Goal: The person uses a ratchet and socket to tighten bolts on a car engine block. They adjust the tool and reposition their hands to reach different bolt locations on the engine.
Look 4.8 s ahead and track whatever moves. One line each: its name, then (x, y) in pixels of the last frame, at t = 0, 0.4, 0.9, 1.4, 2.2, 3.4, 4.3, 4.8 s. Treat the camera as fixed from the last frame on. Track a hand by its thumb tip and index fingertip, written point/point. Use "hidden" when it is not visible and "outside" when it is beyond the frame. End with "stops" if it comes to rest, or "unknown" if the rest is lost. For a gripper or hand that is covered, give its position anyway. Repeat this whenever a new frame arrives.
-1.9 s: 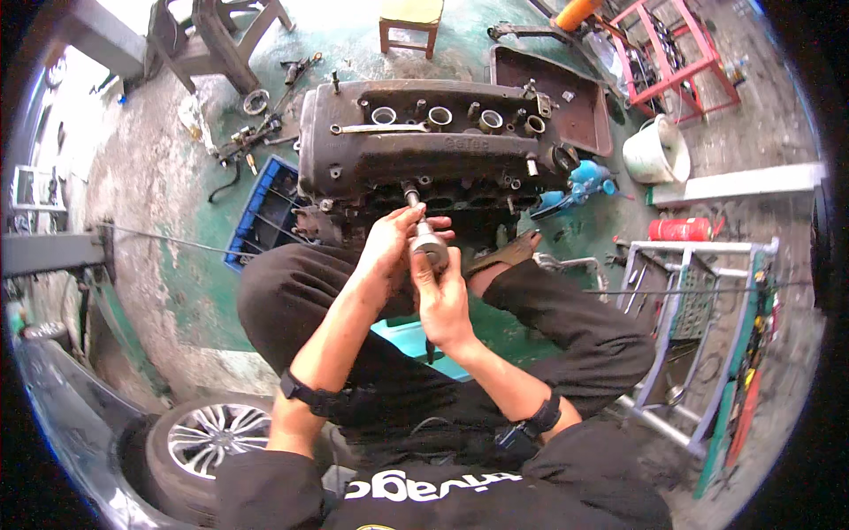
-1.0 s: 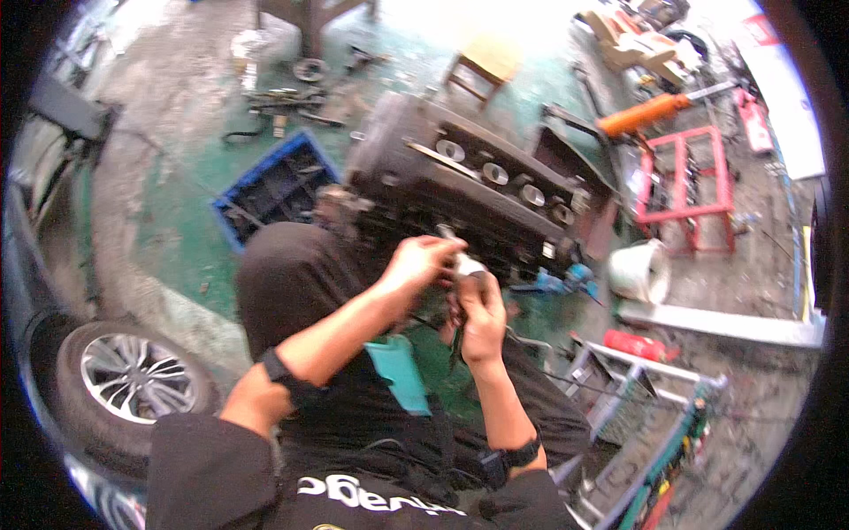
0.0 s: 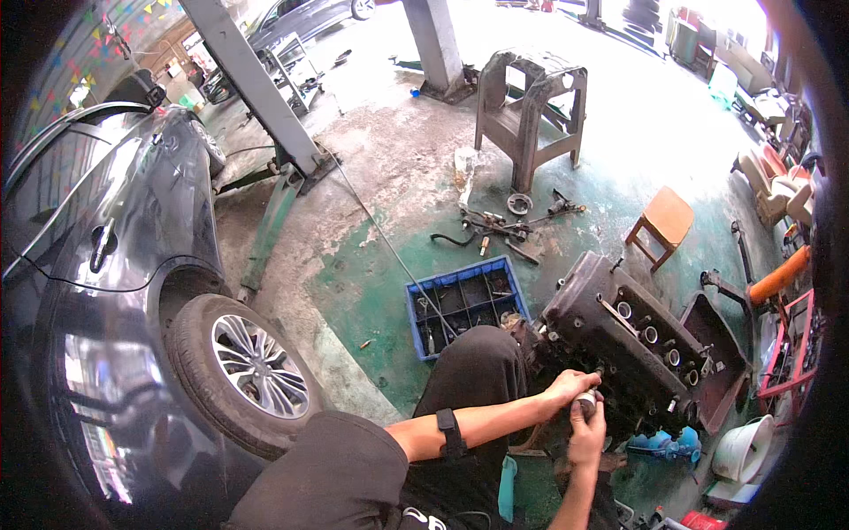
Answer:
steel ratchet with extension and socket: (586, 400) (615, 411) (608, 404) (577, 425) (619, 407) (608, 415) (618, 408) (613, 410)
right hand: (576, 402)/(583, 392) (620, 412)/(612, 408) (589, 406)/(617, 387) (579, 432)/(582, 404) (596, 405)/(616, 391) (587, 414)/(604, 406) (610, 401)/(628, 386) (603, 414)/(607, 397)

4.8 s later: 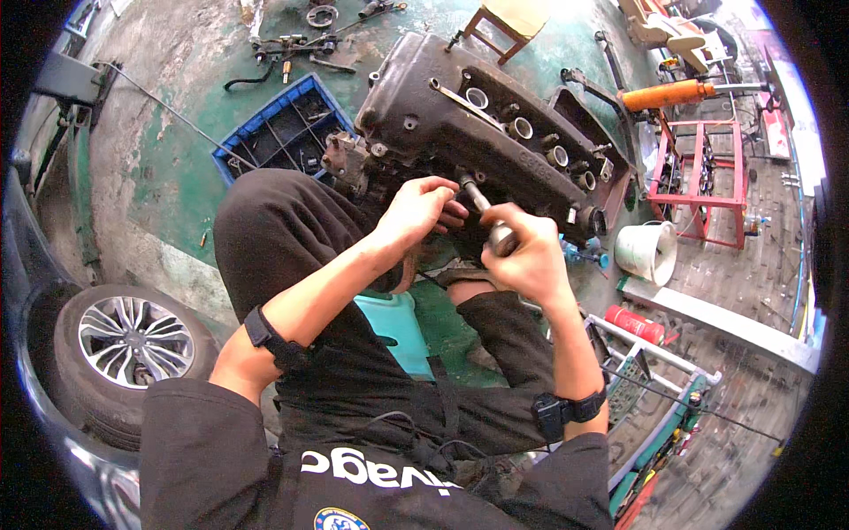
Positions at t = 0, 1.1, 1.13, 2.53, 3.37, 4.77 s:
steel ratchet with extension and socket: (500, 237) (511, 253) (511, 248) (485, 247) (512, 211) (476, 261)
left hand: (448, 188)/(458, 188) (449, 195)/(457, 193) (449, 195)/(457, 193) (458, 210)/(470, 202) (453, 200)/(456, 186) (448, 189)/(452, 187)
right hand: (489, 245)/(487, 221) (501, 246)/(509, 227) (498, 243)/(507, 221) (490, 246)/(477, 214) (490, 232)/(506, 207) (482, 259)/(480, 243)

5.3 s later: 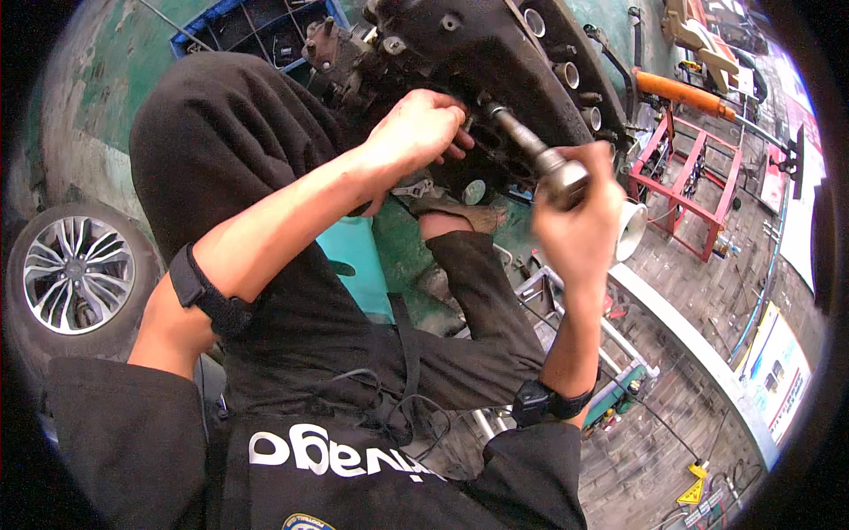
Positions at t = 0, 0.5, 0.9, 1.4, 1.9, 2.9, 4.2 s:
steel ratchet with extension and socket: (565, 182) (556, 165) (519, 205) (566, 191) (470, 215) (469, 206) (497, 212)
left hand: (460, 113)/(464, 110) (467, 111)/(468, 108) (464, 117)/(472, 108) (463, 118)/(470, 110) (461, 121)/(469, 113) (460, 116)/(466, 110) (479, 142)/(465, 134)
right hand: (547, 180)/(554, 154) (503, 177)/(554, 150) (486, 220)/(503, 178) (523, 197)/(553, 173) (485, 214)/(487, 190) (477, 209)/(483, 192) (485, 214)/(485, 152)

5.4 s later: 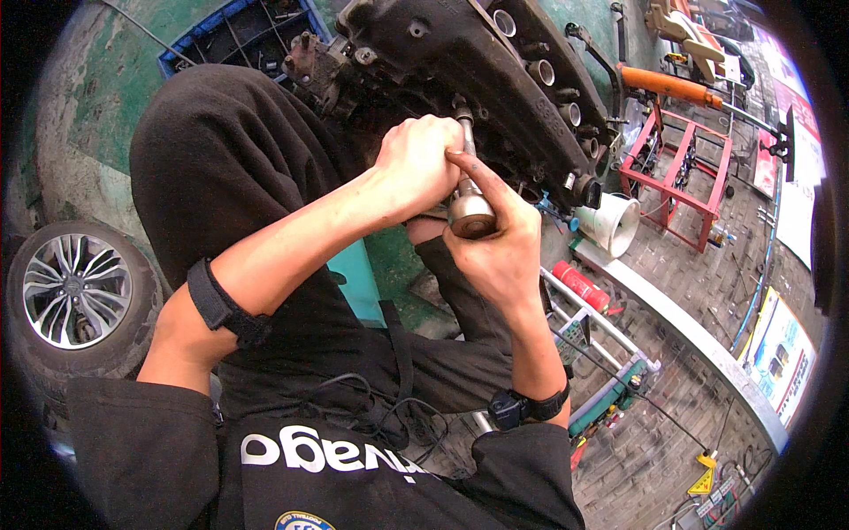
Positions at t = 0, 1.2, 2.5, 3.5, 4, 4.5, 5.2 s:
steel ratchet with extension and socket: (471, 215) (493, 190) (492, 203) (494, 204) (554, 172) (496, 185) (495, 193)
left hand: (454, 153)/(442, 155) (447, 169)/(433, 162) (440, 152)/(417, 141) (438, 146)/(425, 124) (450, 148)/(443, 121) (458, 147)/(448, 112) (457, 154)/(443, 119)
right hand: (457, 217)/(456, 153) (474, 192)/(503, 169) (464, 214)/(479, 165) (495, 208)/(489, 157) (511, 179)/(536, 140) (464, 208)/(484, 163) (464, 206)/(493, 155)

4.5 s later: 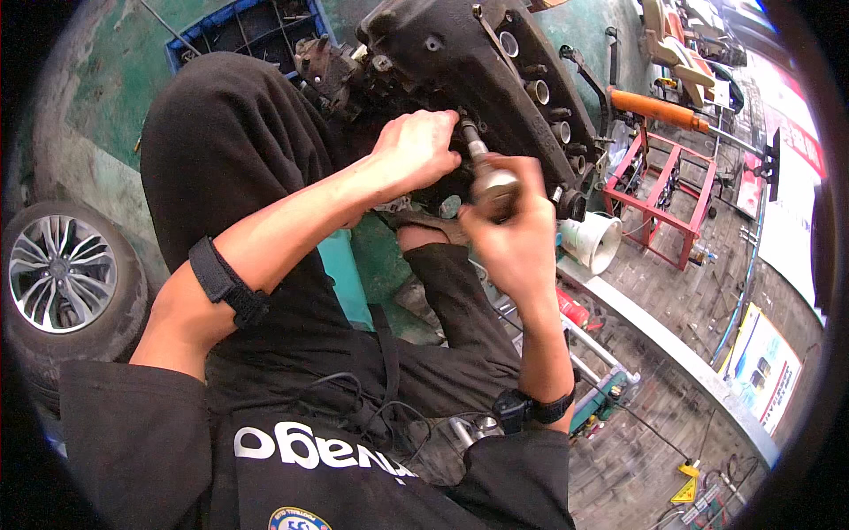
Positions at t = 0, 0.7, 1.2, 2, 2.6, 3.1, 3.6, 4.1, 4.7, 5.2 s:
steel ratchet with extension and socket: (494, 191) (493, 197) (482, 209) (543, 178) (504, 202) (449, 243) (450, 327) (425, 373) (421, 337) (389, 131)
left hand: (456, 156)/(448, 123) (455, 163)/(443, 129) (451, 159)/(439, 140) (452, 154)/(444, 119) (449, 158)/(446, 122) (447, 140)/(449, 131) (459, 124)/(431, 109) (439, 98)/(425, 91) (442, 161)/(422, 189) (326, 160)/(337, 132)
right hand: (463, 210)/(484, 170) (464, 208)/(493, 163) (492, 211)/(484, 173) (506, 180)/(534, 173) (497, 201)/(504, 158) (443, 247)/(444, 214) (431, 332)/(442, 307) (419, 376)/(434, 359) (410, 344)/(437, 318) (402, 173)/(428, 142)

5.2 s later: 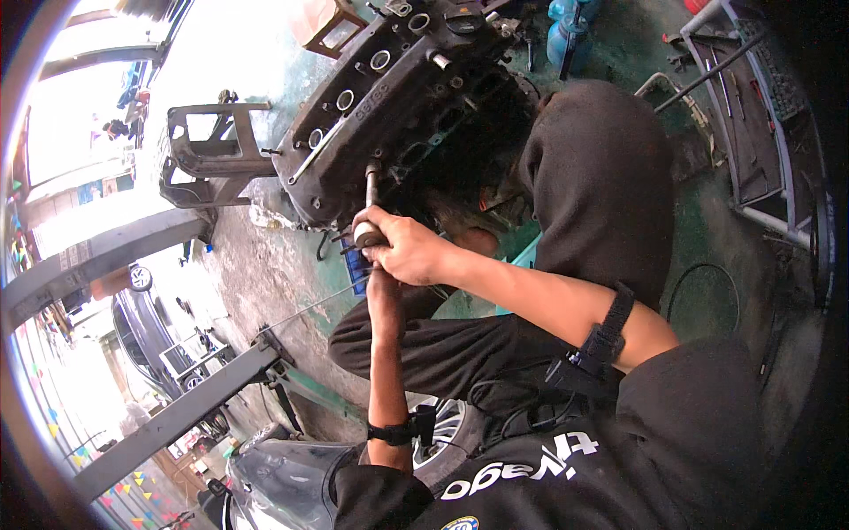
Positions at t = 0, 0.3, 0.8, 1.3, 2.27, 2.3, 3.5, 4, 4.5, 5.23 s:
steel ratchet with extension and socket: (369, 235) (368, 232) (359, 237) (368, 218) (338, 213) (338, 212) (348, 210) (343, 213) (397, 190) (394, 187)
left hand: (391, 267)/(387, 248) (396, 267)/(395, 252) (383, 275)/(383, 260) (355, 261)/(335, 244) (326, 265)/(328, 272) (331, 266)/(335, 273) (398, 264)/(404, 265) (394, 262)/(382, 246) (421, 241)/(405, 253) (413, 234)/(400, 252)
right hand: (369, 252)/(359, 228) (361, 249)/(356, 226) (351, 249)/(350, 225) (348, 225)/(354, 206) (331, 214)/(337, 203) (330, 213)/(336, 201) (334, 202)/(343, 204) (350, 233)/(356, 224) (424, 301)/(401, 286) (431, 306)/(398, 290)

